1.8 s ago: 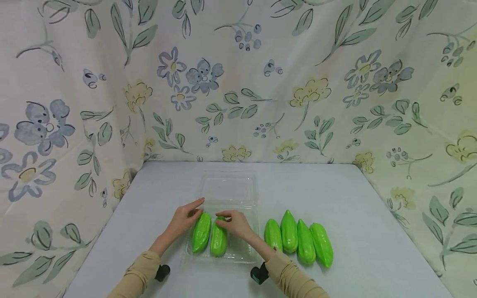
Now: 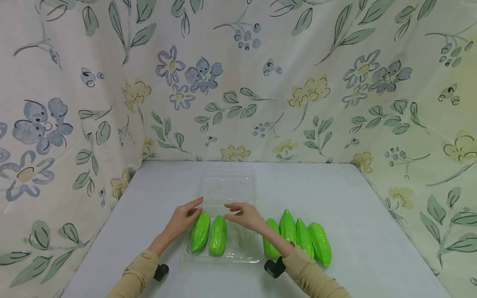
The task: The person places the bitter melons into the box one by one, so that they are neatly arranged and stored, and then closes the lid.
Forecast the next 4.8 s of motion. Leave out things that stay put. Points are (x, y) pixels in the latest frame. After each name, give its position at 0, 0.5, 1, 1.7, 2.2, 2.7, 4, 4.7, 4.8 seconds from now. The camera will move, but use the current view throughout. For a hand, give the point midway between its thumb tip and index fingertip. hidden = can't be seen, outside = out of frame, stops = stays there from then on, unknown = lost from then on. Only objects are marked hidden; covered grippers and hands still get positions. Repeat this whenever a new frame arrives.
right hand: (224, 212) (236, 207) (249, 204) (268, 200) (287, 200) (302, 206) (312, 232) stops

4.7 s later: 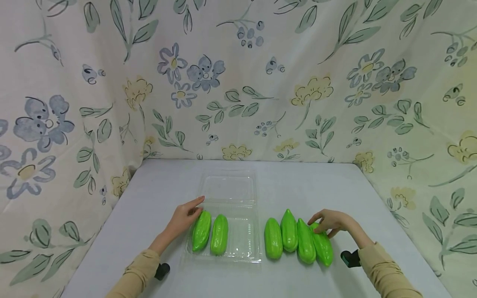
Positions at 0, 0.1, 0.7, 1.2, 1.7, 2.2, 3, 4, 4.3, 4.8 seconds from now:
green bitter melon: (322, 244) (322, 244) (323, 244) (323, 244) (324, 238) (325, 227) (322, 205) (302, 198) (293, 198) (278, 202)
right hand: (313, 231) (313, 231) (313, 231) (313, 231) (317, 224) (321, 213) (326, 193) (308, 185) (298, 185) (283, 188)

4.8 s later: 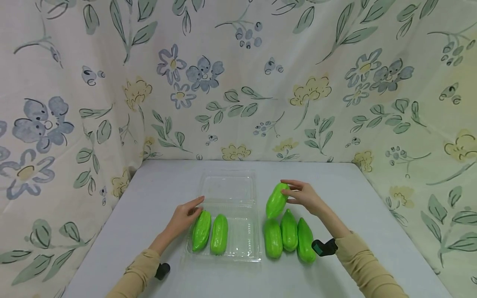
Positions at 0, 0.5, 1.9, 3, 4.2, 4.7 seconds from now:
green bitter melon: (277, 201) (269, 205) (250, 218) (238, 231) (233, 232) (232, 231)
right hand: (282, 187) (273, 190) (252, 203) (237, 215) (230, 216) (227, 217)

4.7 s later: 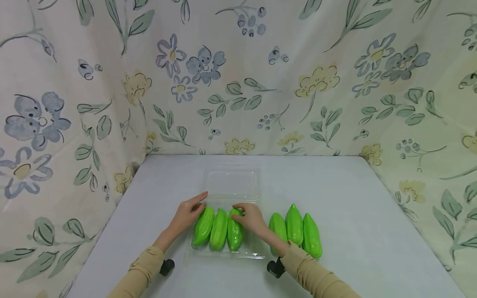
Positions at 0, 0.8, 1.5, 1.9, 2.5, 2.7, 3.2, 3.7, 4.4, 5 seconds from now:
right hand: (231, 214) (231, 213) (231, 212) (232, 212) (231, 211) (231, 212) (234, 210) (244, 205) (269, 199) (291, 194)

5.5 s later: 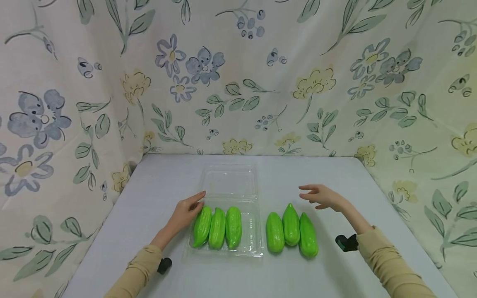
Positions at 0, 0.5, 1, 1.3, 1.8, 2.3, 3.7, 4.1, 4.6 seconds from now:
green bitter melon: (309, 235) (309, 235) (309, 235) (308, 235) (307, 235) (308, 234) (309, 233) (310, 225) (311, 218)
right hand: (300, 193) (304, 210) (304, 220) (303, 225) (302, 227) (303, 227) (306, 224) (308, 216) (310, 208)

